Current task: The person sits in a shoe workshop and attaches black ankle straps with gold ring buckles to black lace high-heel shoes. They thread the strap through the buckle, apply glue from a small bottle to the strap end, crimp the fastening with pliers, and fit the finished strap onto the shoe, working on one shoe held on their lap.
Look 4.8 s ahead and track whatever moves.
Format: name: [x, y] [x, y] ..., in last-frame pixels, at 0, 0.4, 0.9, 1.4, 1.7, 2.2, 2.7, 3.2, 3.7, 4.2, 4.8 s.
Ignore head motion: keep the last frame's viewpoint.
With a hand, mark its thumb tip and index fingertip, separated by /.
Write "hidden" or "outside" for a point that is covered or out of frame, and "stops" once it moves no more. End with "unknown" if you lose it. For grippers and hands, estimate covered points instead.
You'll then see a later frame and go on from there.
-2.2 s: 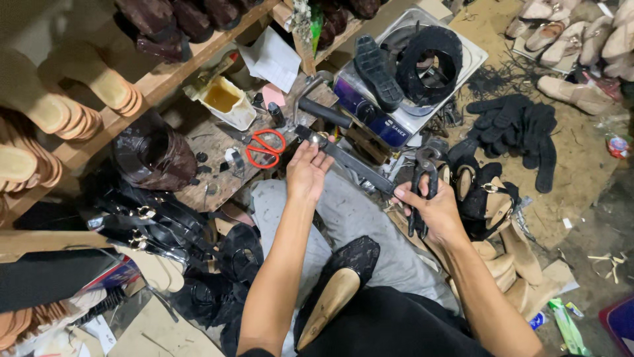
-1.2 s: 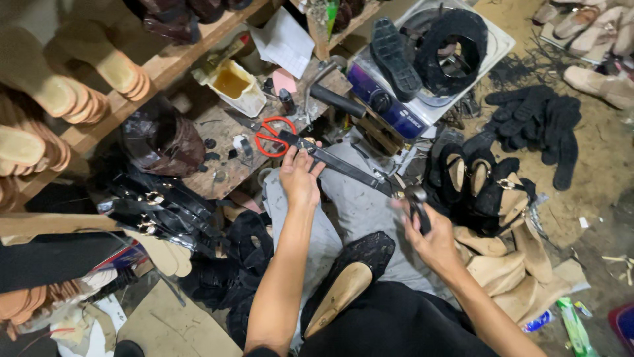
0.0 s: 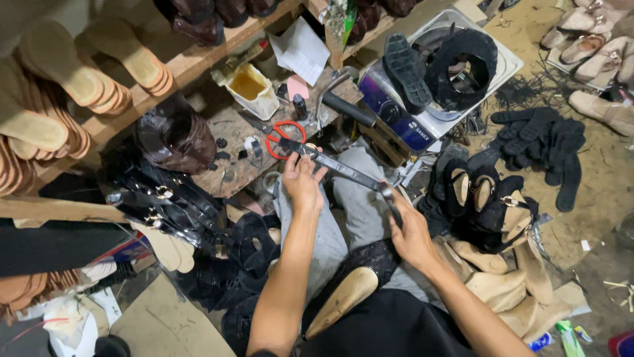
black strap with gold ring buckle: [335, 166] [324, 178] [330, 176] [306, 190] [305, 186] [298, 178] [291, 187] [287, 173] [288, 170] stops
black-handled pliers: [392, 207] [399, 248] [373, 195] [366, 200] [411, 163] [375, 186] [356, 199] [348, 202] [342, 200] [333, 203] [339, 205]
left hand: [305, 143]/[298, 132] [297, 156]/[296, 144] [325, 200]/[322, 185] [288, 192]/[285, 180] [284, 189]/[281, 182] [278, 187]/[270, 167] [297, 193]/[281, 170] [295, 193]/[286, 167] [289, 192]/[290, 170] [290, 189]/[290, 168] [288, 187]/[299, 171]
right hand: [384, 205]/[374, 170] [388, 249]/[383, 244] [349, 210]/[358, 201] [358, 196]/[349, 198] [407, 163]/[407, 156] [393, 198]/[376, 192] [364, 213]/[360, 206] [351, 218]/[347, 211] [350, 215]/[347, 203] [340, 216]/[338, 206] [345, 217]/[345, 205]

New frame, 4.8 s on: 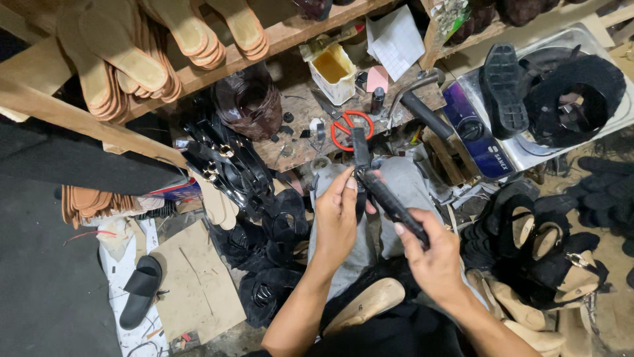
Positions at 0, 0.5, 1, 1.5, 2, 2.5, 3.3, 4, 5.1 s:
black strap with gold ring buckle: [362, 161] [355, 173] [363, 165] [353, 176] [342, 165] [343, 170] [340, 173] [339, 175] [329, 169]
black-handled pliers: [398, 211] [416, 207] [405, 213] [415, 206] [414, 205] [400, 211] [397, 211] [395, 203] [399, 232]
left hand: [354, 179]/[368, 165] [345, 174]/[360, 160] [353, 180]/[366, 165] [345, 173]/[354, 161] [350, 174]/[342, 165] [351, 178]/[344, 159] [347, 180]/[340, 162] [347, 183]/[343, 163] [319, 174]/[319, 161]
right hand: [401, 226]/[405, 213] [414, 229]/[417, 221] [405, 226]/[407, 218] [414, 224]/[418, 219] [412, 226]/[414, 219] [400, 234]/[399, 227] [399, 233]/[401, 224] [423, 224]/[413, 208] [401, 248]/[397, 242]

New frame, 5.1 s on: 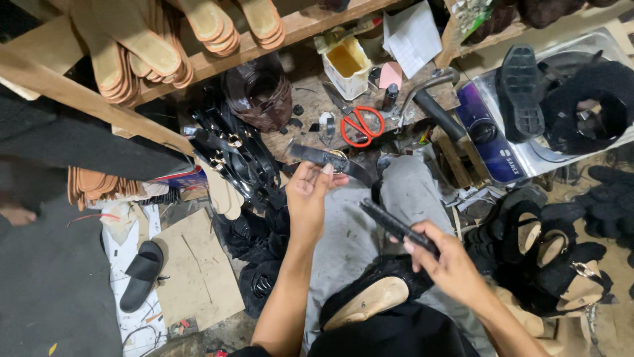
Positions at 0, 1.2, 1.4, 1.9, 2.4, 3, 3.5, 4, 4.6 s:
black strap with gold ring buckle: [339, 164] [309, 172] [330, 170] [363, 177] [379, 182] [377, 188] [380, 190] [383, 189] [425, 189]
black-handled pliers: [404, 231] [333, 109] stops
black lace shoe on last: [376, 295] [376, 295] [376, 295] [376, 295] [376, 295] [376, 295] [376, 295] [376, 295] [388, 287]
left hand: [328, 168]/[329, 155] [300, 179]/[295, 164] [325, 174]/[322, 156] [340, 173]/[356, 168] [357, 178]/[371, 180] [360, 179]/[375, 171] [362, 183]/[381, 183] [374, 185]/[387, 173] [378, 334]/[378, 262]
right hand: [407, 247]/[403, 241] [301, 113]/[303, 119] [340, 168]/[322, 178] [391, 176]/[383, 166] [385, 213]/[396, 163] [377, 206]/[385, 172] [381, 210]/[390, 179] [394, 204]/[389, 181] [417, 206]/[430, 175]

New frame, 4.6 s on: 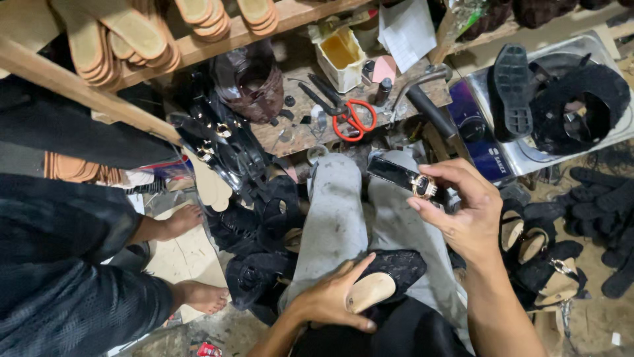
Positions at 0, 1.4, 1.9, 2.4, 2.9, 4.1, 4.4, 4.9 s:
black strap with gold ring buckle: [418, 184] [368, 215] [369, 215] [363, 217] [341, 201] [344, 194] stops
black lace shoe on last: [376, 283] [339, 264] stops
left hand: [364, 329]/[366, 257] [352, 220]/[356, 215] [340, 213]/[350, 221] [350, 219]/[350, 209] [275, 202]/[278, 189] [283, 198]/[283, 184] [281, 197]/[284, 184] [272, 201]/[276, 185]
right hand: [409, 201]/[424, 170] [367, 239]/[373, 202] [367, 235]/[371, 200] [368, 239]/[371, 194] [423, 218]/[416, 201] [429, 205]/[427, 179] [429, 208]/[427, 177] [427, 204]/[420, 187]

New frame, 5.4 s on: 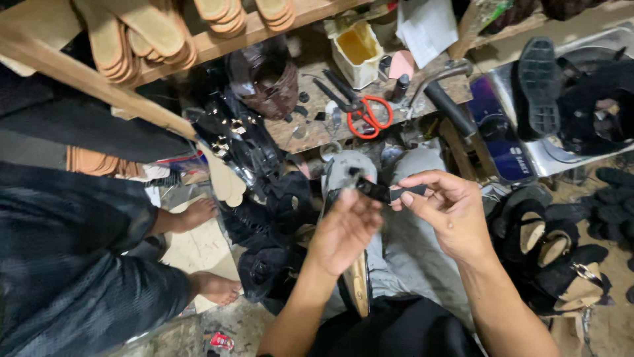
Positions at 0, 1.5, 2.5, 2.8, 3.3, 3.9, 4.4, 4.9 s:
black strap with gold ring buckle: [374, 189] [346, 184] [380, 181] [380, 183] [372, 198] [345, 250] [357, 259] [372, 263]
black lace shoe on last: [356, 273] [356, 273] [356, 273] [356, 273] [356, 273] [356, 273] [356, 273] [357, 249]
left hand: [343, 192]/[357, 190] [317, 180]/[321, 165] [380, 198]/[370, 172] [366, 193]/[363, 174] [359, 197]/[358, 196] [319, 256]/[325, 255] [343, 259]/[344, 259] [350, 266]/[353, 260]
right hand: [405, 197]/[403, 181] [413, 214]/[437, 187] [388, 187]/[384, 184] [391, 192]/[385, 184] [387, 201]/[381, 191] [357, 250]/[365, 246] [365, 252]/[367, 256] [357, 252]/[351, 231]

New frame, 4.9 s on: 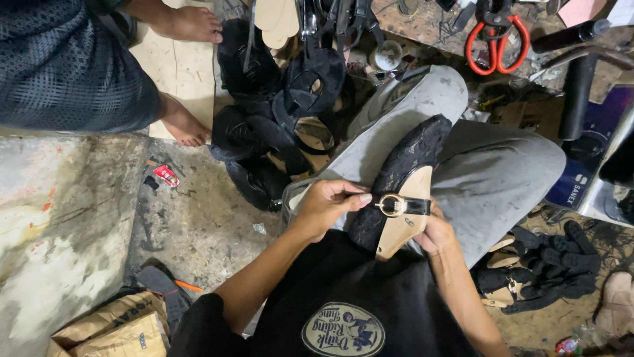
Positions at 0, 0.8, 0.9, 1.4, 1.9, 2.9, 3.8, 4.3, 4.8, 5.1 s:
black strap with gold ring buckle: [398, 205] [431, 239] [432, 244] [441, 241] [439, 245] [438, 245] [439, 247] [442, 264] [454, 259] [455, 261]
black lace shoe on last: [401, 186] [436, 213] [442, 216] [442, 217] [439, 219] [439, 220] [442, 221] [453, 238] [454, 231] [457, 231]
left hand: [374, 195]/[377, 189] [393, 229]/[394, 220] [393, 232]/[396, 223] [407, 226]/[412, 218] [402, 227]/[407, 221] [403, 228]/[408, 222] [402, 230]/[406, 225] [403, 238]/[402, 235] [418, 246]/[417, 239] [419, 247]/[417, 240]
right hand: [394, 187]/[394, 161] [429, 180]/[420, 164] [430, 185]/[421, 169] [419, 194]/[410, 182] [419, 195]/[410, 185] [421, 192]/[411, 185] [423, 191]/[414, 188] [466, 183]/[455, 179] [438, 190]/[426, 190] [437, 184]/[426, 185]

